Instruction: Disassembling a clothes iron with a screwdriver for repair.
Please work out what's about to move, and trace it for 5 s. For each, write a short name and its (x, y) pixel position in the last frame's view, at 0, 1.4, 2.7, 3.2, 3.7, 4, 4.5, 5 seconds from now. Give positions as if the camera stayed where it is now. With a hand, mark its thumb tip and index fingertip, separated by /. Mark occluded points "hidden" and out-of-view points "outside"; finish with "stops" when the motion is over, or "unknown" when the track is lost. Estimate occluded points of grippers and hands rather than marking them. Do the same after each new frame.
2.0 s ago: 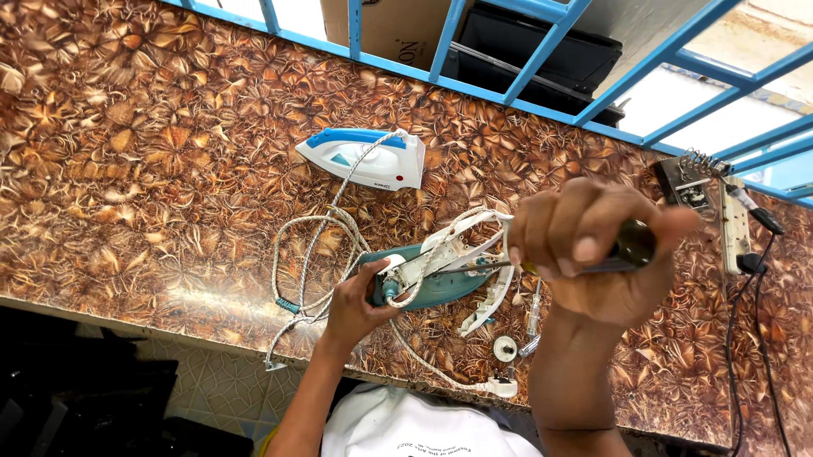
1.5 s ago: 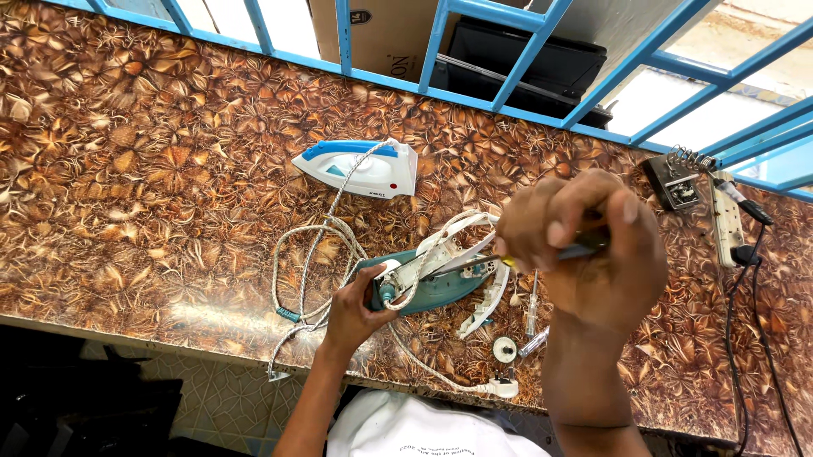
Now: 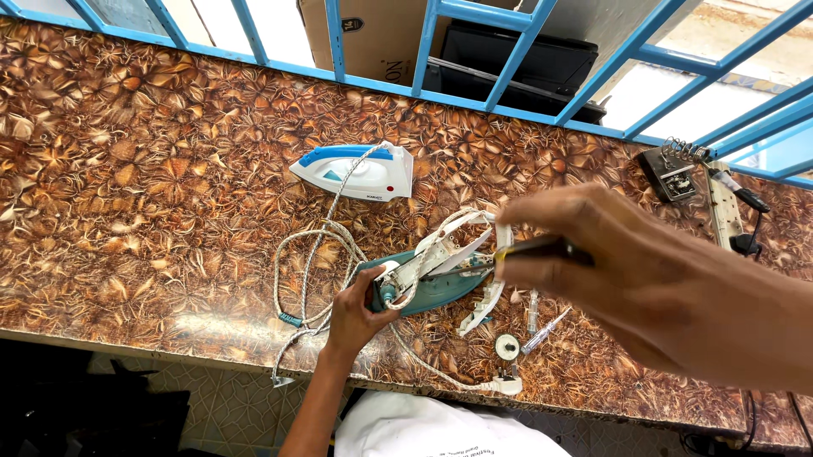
long screwdriver with black and yellow handle: (500, 255) (505, 256) (517, 269) (514, 271) (516, 281) (513, 282) (527, 282) (546, 291)
left hand: (395, 312)/(384, 273) (396, 311)/(382, 274) (397, 309)/(384, 273) (395, 310)/(383, 273) (395, 310)/(383, 270) (396, 313)/(370, 290) (421, 301)/(425, 320) (422, 287)/(423, 301)
right hand: (569, 290)/(505, 276) (567, 299)/(523, 264) (596, 302)/(534, 276) (545, 332)/(534, 266) (561, 333)/(522, 313) (570, 317)/(537, 293) (539, 355)/(543, 299) (571, 313)/(562, 280)

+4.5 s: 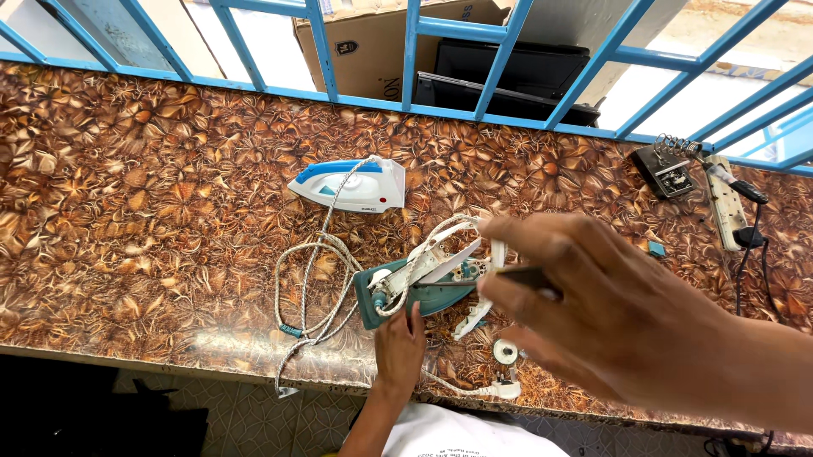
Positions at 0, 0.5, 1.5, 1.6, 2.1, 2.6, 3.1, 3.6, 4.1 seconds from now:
long screwdriver with black and yellow handle: (489, 279) (516, 291) (717, 371) (734, 370) outside outside (783, 358) (691, 342) (627, 317)
teal and white iron body: (420, 289) (418, 283) (420, 282) (419, 282) (402, 290) stops
left hand: (417, 309)/(423, 327) (419, 295)/(422, 309) (416, 286)/(412, 289) (417, 286)/(415, 292) (472, 325)/(479, 343) (567, 257)/(567, 270) (575, 250)/(582, 243) (570, 252)/(608, 231) (489, 332)/(479, 299)
right hand: (508, 350)/(499, 293) (536, 308)/(520, 276) (779, 455)/(747, 392) (805, 432)/(767, 387) outside outside outside (719, 390)/(727, 374) (647, 377)/(674, 354)

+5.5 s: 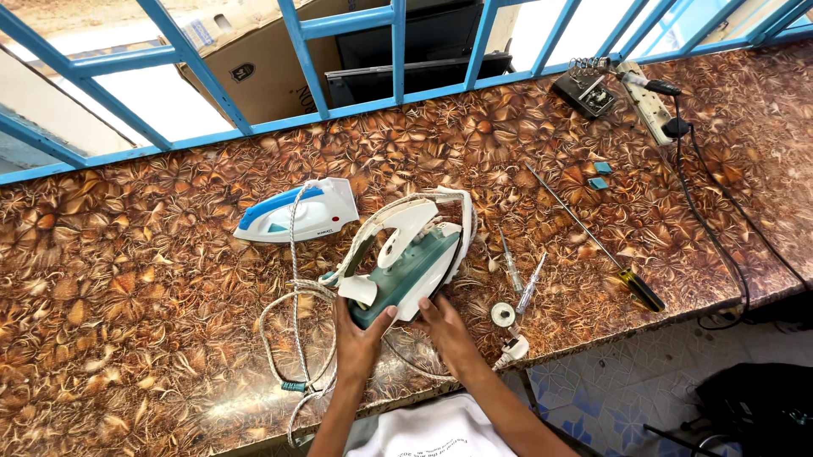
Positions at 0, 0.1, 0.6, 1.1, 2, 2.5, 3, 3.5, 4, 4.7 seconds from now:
teal and white iron body: (406, 274) (407, 277) (415, 287) (416, 284) (427, 275) (426, 278) (428, 277) (425, 287) stops
white iron handle: (387, 237) (388, 240) (395, 249) (397, 251) (408, 233) (404, 238) (409, 239) (406, 247) stops
left hand: (392, 308)/(356, 283) (395, 313)/(355, 285) (411, 331)/(368, 302) (410, 337)/(371, 304) (408, 342)/(396, 313) (397, 341)/(396, 315) (408, 349)/(404, 312) (411, 361)/(402, 327) (414, 362)/(405, 333) (385, 317)/(369, 287)
right hand: (428, 304)/(441, 296) (421, 300)/(443, 300) (440, 297)/(421, 284) (438, 299)/(425, 282) (453, 273)/(426, 265) (450, 277)/(430, 272) (453, 276)/(425, 271) (452, 286)/(428, 280) (454, 289)/(427, 284) (458, 287)/(425, 277)

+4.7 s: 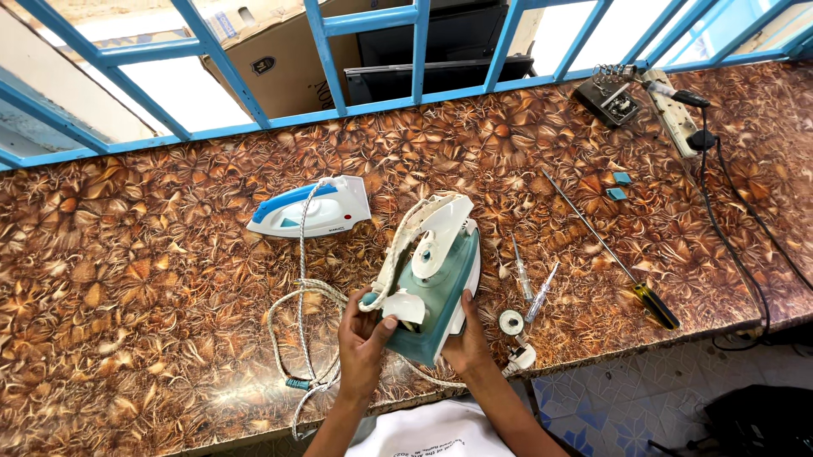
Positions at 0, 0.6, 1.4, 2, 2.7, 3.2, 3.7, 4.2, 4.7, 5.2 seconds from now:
teal and white iron body: (434, 292) (429, 301) (424, 295) (435, 272) (439, 280) (413, 282) (403, 285) (410, 290) stops
white iron handle: (423, 250) (422, 267) (416, 267) (436, 237) (446, 240) (419, 242) (405, 247) stops
left hand: (393, 320)/(378, 288) (396, 323)/(393, 272) (412, 302)/(399, 268) (424, 327)/(399, 267) (383, 279)/(397, 261) (362, 260)/(386, 243) (360, 267)/(385, 255) (363, 271)/(387, 258) (368, 270)/(389, 259) (358, 274)/(387, 263)
right hand: (468, 293)/(434, 280) (463, 292)/(430, 281) (457, 273)/(413, 276) (466, 255)/(420, 267) (480, 265)/(456, 270) (505, 279)/(486, 274) (438, 346)/(451, 300) (438, 358)/(449, 311) (446, 352)/(453, 303) (438, 349)/(444, 298)

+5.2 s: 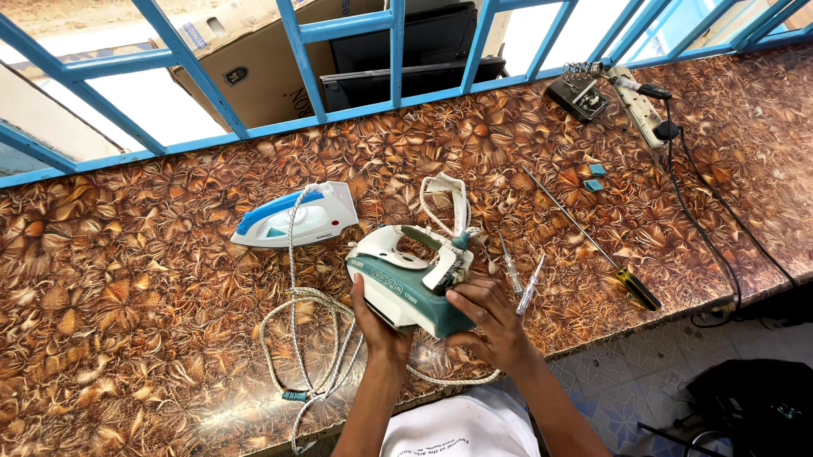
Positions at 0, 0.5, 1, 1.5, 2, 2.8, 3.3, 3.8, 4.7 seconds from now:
teal and white iron body: (408, 289) (416, 293) (399, 298) (387, 295) (382, 304) (376, 293) (377, 295) (384, 293) (430, 291)
white iron handle: (417, 248) (427, 248) (437, 252) (437, 242) (437, 235) stops
left hand: (356, 277)/(383, 265) (367, 282)/(391, 275) (366, 291)/(384, 277) (378, 305)/(368, 284) (355, 321)/(372, 290) (323, 308)/(348, 275) (333, 304)/(346, 274) (340, 306)/(348, 280) (374, 309)/(368, 291)
right hand: (443, 345)/(446, 294) (462, 341)/(460, 291) (478, 305)/(482, 277) (414, 329)/(422, 284) (393, 352)/(408, 281) (368, 327)/(382, 259) (372, 327)/(386, 267) (379, 331)/(390, 256) (580, 257)/(581, 252)

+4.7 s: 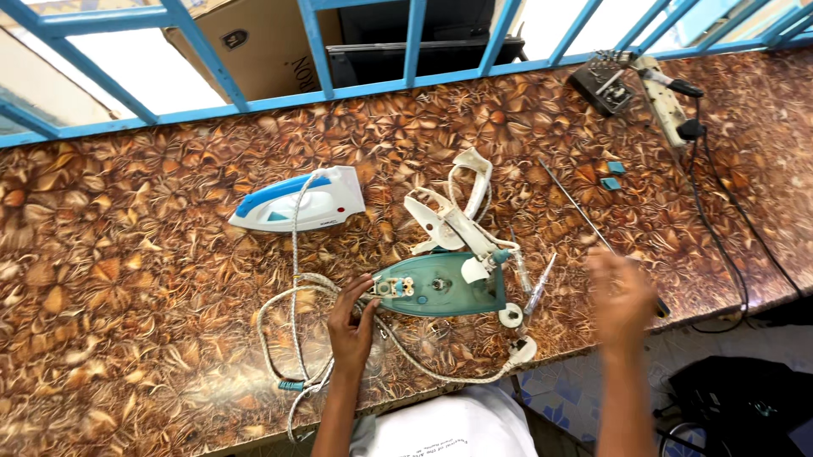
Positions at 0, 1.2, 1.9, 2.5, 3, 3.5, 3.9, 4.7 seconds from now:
long screwdriver with black and yellow handle: (607, 245) (537, 255) (315, 264) (242, 271) (194, 264) (185, 260) (141, 276) (163, 282)
left hand: (377, 300)/(371, 281) (375, 302)/(381, 306) (383, 300)/(367, 275) stops
right hand: (595, 259)/(596, 254) (689, 277)/(656, 249) (457, 244)/(445, 193) (344, 249)/(384, 185) (303, 230)/(334, 162) (298, 236)/(331, 170) (283, 247)/(287, 235) (286, 180)/(255, 214)

